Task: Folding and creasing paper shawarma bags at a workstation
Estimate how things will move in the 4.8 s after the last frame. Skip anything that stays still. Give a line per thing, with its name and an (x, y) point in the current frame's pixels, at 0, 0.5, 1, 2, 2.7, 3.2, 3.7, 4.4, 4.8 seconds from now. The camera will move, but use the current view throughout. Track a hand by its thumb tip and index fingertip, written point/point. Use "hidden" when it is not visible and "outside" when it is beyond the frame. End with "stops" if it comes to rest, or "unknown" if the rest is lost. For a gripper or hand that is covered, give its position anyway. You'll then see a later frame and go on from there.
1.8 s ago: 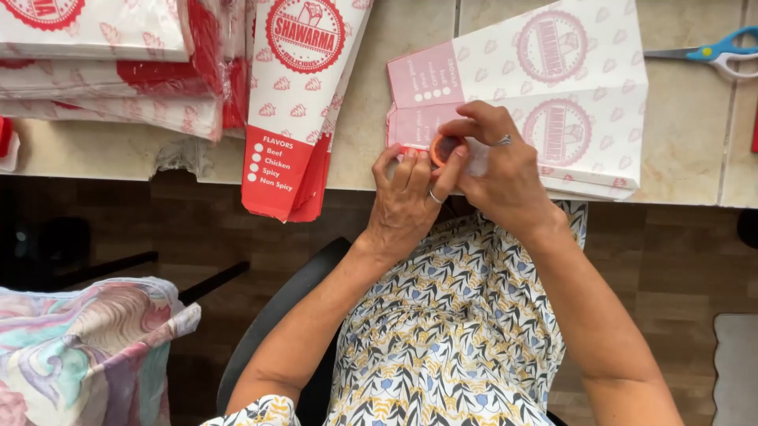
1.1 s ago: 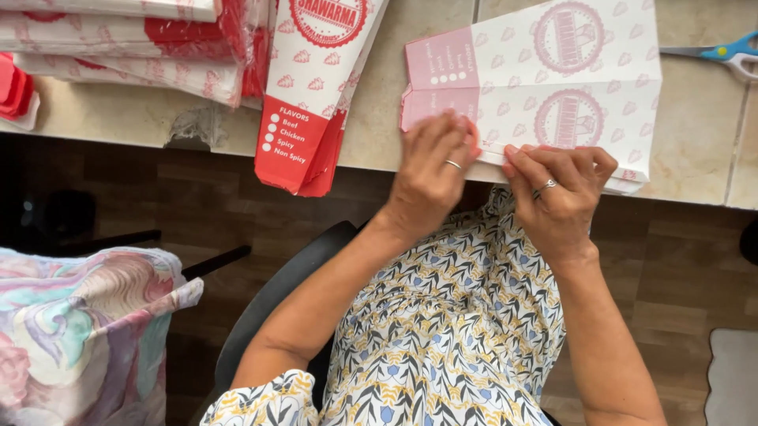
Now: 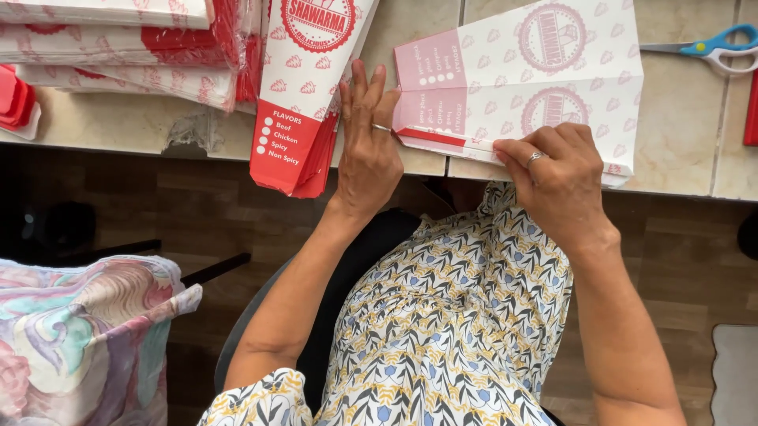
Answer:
small round orange cap: (418, 120) (366, 104) stops
red and white paper shawarma bag: (527, 86) (520, 85) (527, 72) (522, 96) (525, 111) (526, 114) stops
left hand: (370, 127)/(395, 85) (474, 171)/(483, 160) (499, 173)/(493, 128) (503, 175)/(487, 134) (459, 136)/(465, 128) (434, 108)/(434, 129) (443, 110)/(443, 119) (438, 111)/(438, 127) (451, 117)/(457, 120)
right hand: (498, 146)/(501, 146) (495, 140)/(500, 148) (500, 131)/(503, 132) (512, 114)/(519, 112) (500, 132)/(503, 137) (537, 146)/(536, 145) (580, 159)/(580, 162) (582, 157)/(580, 160) (589, 156)/(584, 166)

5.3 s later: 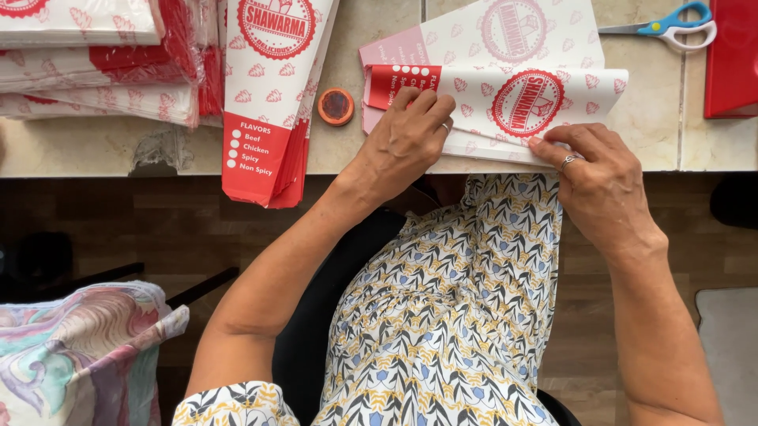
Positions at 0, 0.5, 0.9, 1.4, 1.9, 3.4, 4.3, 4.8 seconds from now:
small round orange cap: (335, 106) (335, 106) (335, 106) hidden hidden (544, 78) (607, 123) (634, 150)
red and white paper shawarma bag: (497, 104) (493, 108) (493, 103) (492, 103) (492, 94) (485, 93) (498, 101) (501, 102)
left hand: (426, 113)/(431, 132) (446, 137)/(461, 125) (495, 188)/(488, 124) (470, 141)/(482, 128) (448, 152)/(482, 134) (433, 142)/(492, 121) (426, 151)/(500, 124) (449, 152)/(495, 122)
right hand: (576, 151)/(535, 146) (574, 166)/(511, 145) (562, 152)/(519, 138) (355, 113)/(339, 103) (398, 85)/(393, 72) (537, 84)/(539, 67) (596, 117)/(608, 104) (621, 145)/(632, 137)

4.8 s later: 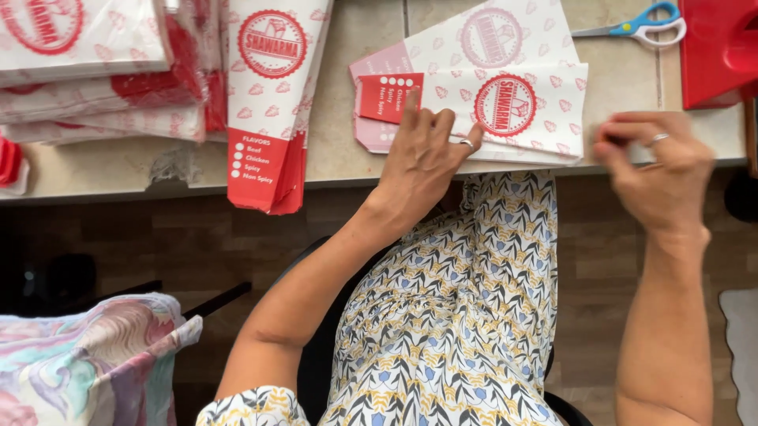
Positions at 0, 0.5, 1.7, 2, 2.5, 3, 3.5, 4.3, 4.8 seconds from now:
small round orange cap: (610, 142) (637, 111) (640, 107) (639, 108) stops
red and white paper shawarma bag: (478, 104) (468, 92) (273, 70) (270, 69) (261, 96) stops
red and white paper shawarma bag: (468, 52) (468, 52) (468, 52) (468, 52) (474, 85) stops
left hand: (436, 155)/(477, 124) (440, 112)/(478, 90) (311, 123)/(252, 122) (319, 126)/(236, 104) (424, 153)/(418, 136) (423, 145)/(418, 141) (426, 149)/(415, 147) stops
right hand: (599, 139)/(607, 130) (623, 112)/(642, 98) (620, 110)/(657, 93) (624, 106)/(657, 86) (513, 158)/(519, 147) (503, 154)/(510, 148) (508, 149)/(511, 148) (507, 150)/(510, 152) (505, 139)/(513, 147)

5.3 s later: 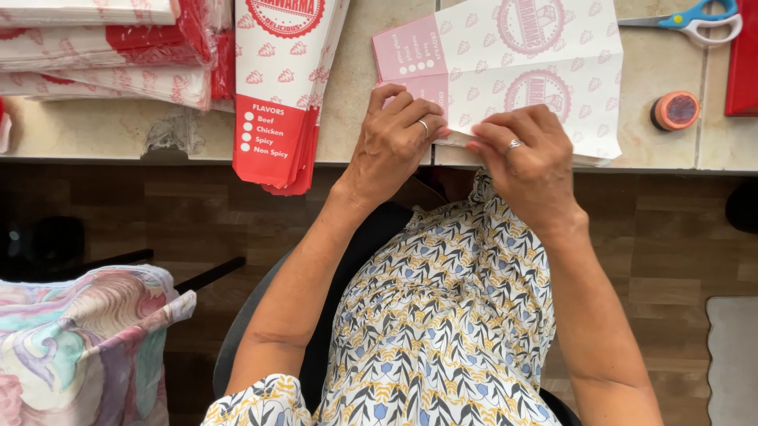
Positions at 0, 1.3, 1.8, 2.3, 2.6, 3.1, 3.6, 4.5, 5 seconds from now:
left hand: (452, 123)/(441, 126) (401, 122)/(391, 124) (403, 110)/(389, 119) (393, 107)/(380, 97) (424, 127)/(420, 116) (435, 154)/(454, 124) (461, 189)/(462, 126) (458, 205)/(499, 125) (456, 200)/(500, 125)
right hand: (469, 136)/(477, 133) (453, 126)/(457, 131) (457, 124)/(461, 121) (455, 128)/(461, 122) (454, 128)/(460, 121) (507, 126)/(514, 125) (494, 131)/(506, 128) (529, 138)/(544, 130) (556, 135)/(575, 130)

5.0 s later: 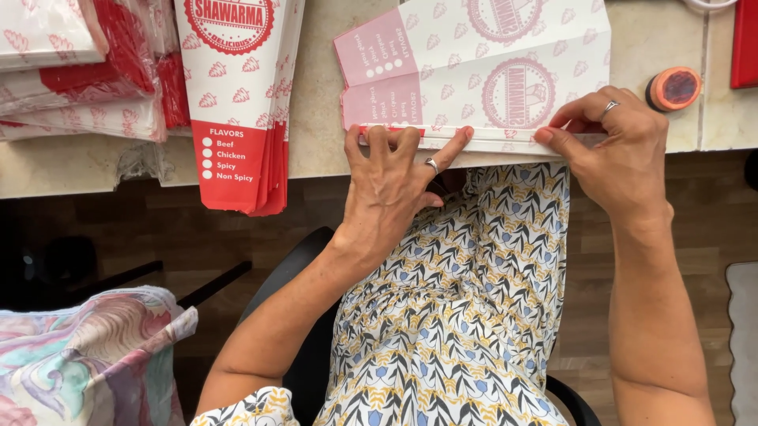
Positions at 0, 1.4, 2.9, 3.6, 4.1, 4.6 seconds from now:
small round orange cap: (674, 89) (575, 138) (439, 139) (465, 149) hidden hidden
red and white paper shawarma bag: (481, 65) (477, 60) (459, 62) (469, 69) stops
left hand: (439, 205)/(472, 128) (439, 200)/(465, 127) (380, 135)/(411, 115) (471, 160)/(461, 140) (403, 142)/(418, 125) (321, 125)/(323, 109)
right hand: (538, 130)/(557, 124) (559, 144)/(573, 124) (425, 160)/(442, 99) (464, 146)/(469, 138) (464, 142)/(465, 140) (461, 147)/(464, 142)

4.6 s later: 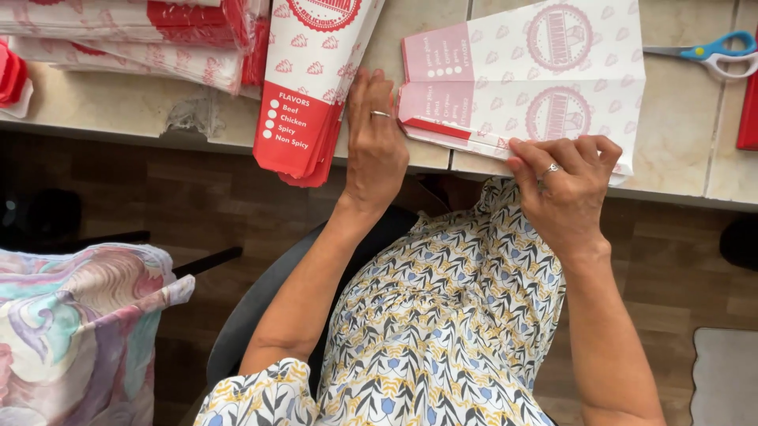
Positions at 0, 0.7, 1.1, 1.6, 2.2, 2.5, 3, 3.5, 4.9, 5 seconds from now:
red and white paper shawarma bag: (529, 83) (533, 75) (533, 65) (535, 68) (531, 99) (535, 104) stops
left hand: (382, 108)/(388, 93) (485, 164)/(486, 151) (507, 161)/(496, 120) (504, 160)/(495, 118) (491, 153)/(489, 128) (455, 104)/(458, 104) (448, 99)/(448, 111) (451, 97)/(450, 110) (455, 127)/(490, 117) (502, 162)/(496, 114)
right hand: (507, 150)/(512, 145) (508, 125)/(518, 140) (521, 98)/(527, 103) outside (512, 124)/(515, 129) (511, 124)/(514, 128) (563, 145)/(565, 143) (594, 152)/(598, 158) (620, 161)/(572, 150) (608, 156)/(572, 150)

